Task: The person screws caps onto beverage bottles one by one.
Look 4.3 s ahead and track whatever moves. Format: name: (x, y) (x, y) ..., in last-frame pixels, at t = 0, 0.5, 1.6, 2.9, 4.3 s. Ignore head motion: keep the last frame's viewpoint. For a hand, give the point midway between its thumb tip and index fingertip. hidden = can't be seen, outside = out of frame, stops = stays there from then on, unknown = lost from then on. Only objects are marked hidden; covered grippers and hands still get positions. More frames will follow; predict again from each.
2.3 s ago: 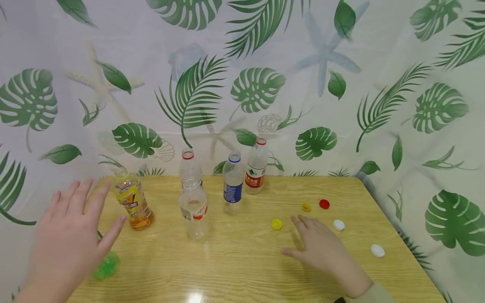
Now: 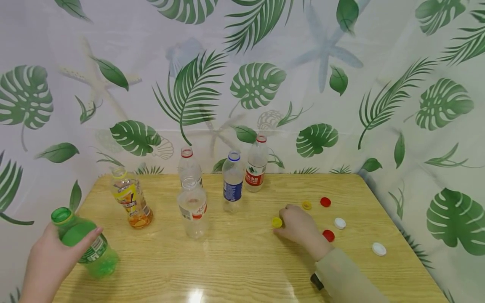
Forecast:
green plastic soda bottle: (88, 244) (87, 250) (90, 247) (139, 232) (221, 250)
left hand: (105, 219) (104, 224) (110, 222) (167, 213) (243, 233)

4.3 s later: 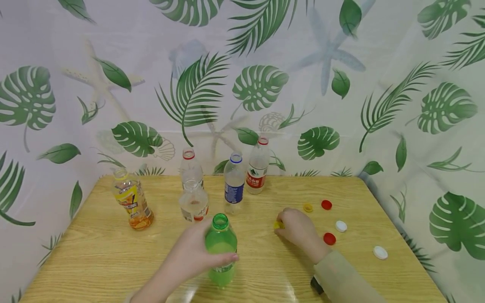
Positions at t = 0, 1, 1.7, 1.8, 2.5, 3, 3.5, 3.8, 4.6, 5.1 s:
green plastic soda bottle: (221, 251) (228, 256) stops
bright yellow bottle cap: (279, 225) (279, 224) (279, 224) (279, 224) (279, 214) (275, 204) (270, 199) (259, 210) (244, 225) (242, 228)
left hand: (243, 234) (250, 240) (251, 243) stops
right hand: (283, 222) (283, 221) (283, 220) (283, 220) (283, 212) (279, 203) (276, 199) (266, 207) (255, 217) (245, 221)

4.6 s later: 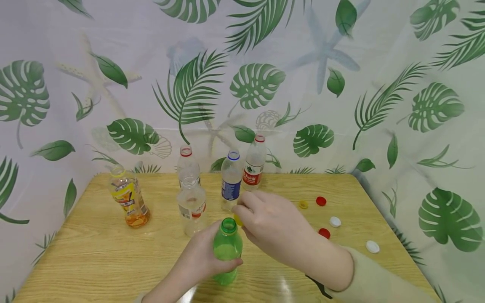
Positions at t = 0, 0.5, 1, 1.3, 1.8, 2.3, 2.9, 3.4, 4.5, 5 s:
bright yellow bottle cap: (239, 218) (238, 220) (230, 224) stops
right hand: (250, 210) (240, 214) (237, 221) (235, 222) (235, 222) (235, 224) (237, 224) (235, 222) (238, 222) (234, 223)

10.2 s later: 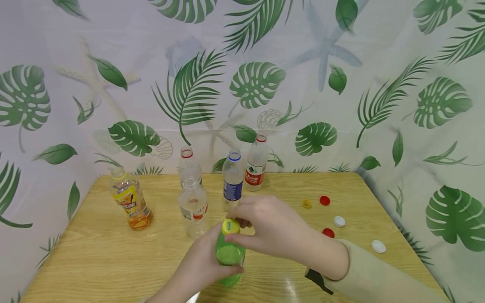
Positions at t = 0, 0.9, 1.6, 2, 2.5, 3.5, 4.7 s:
green plastic soda bottle: (230, 254) (226, 255) (210, 252) (200, 249) (185, 245) (150, 233) (138, 234)
bright yellow bottle cap: (230, 226) (225, 229) (206, 227) (194, 225) (176, 222) (138, 211) (124, 209)
left hand: (248, 240) (246, 243) (231, 242) (222, 237) (207, 235) (173, 223) (159, 223)
right hand: (235, 222) (240, 229) (238, 229) (219, 233) (203, 231) (171, 217) (158, 219)

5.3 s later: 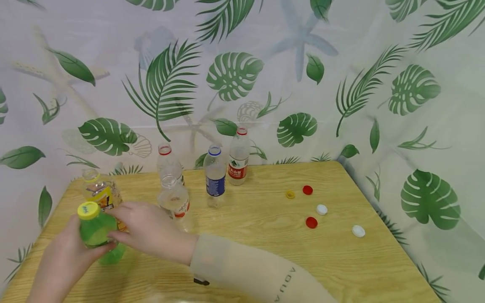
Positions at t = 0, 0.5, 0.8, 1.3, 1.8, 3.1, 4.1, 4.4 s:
green plastic soda bottle: (101, 233) (96, 231) (96, 231) (93, 233) stops
bright yellow bottle cap: (88, 210) (79, 204) (79, 203) (74, 210) (75, 203) (65, 204) stops
left hand: (122, 225) (117, 221) (117, 222) (114, 223) (113, 219) (107, 222) (78, 198) (70, 187)
right hand: (125, 218) (121, 217) (122, 218) (119, 220) (123, 223) (138, 221) (167, 224) (184, 223)

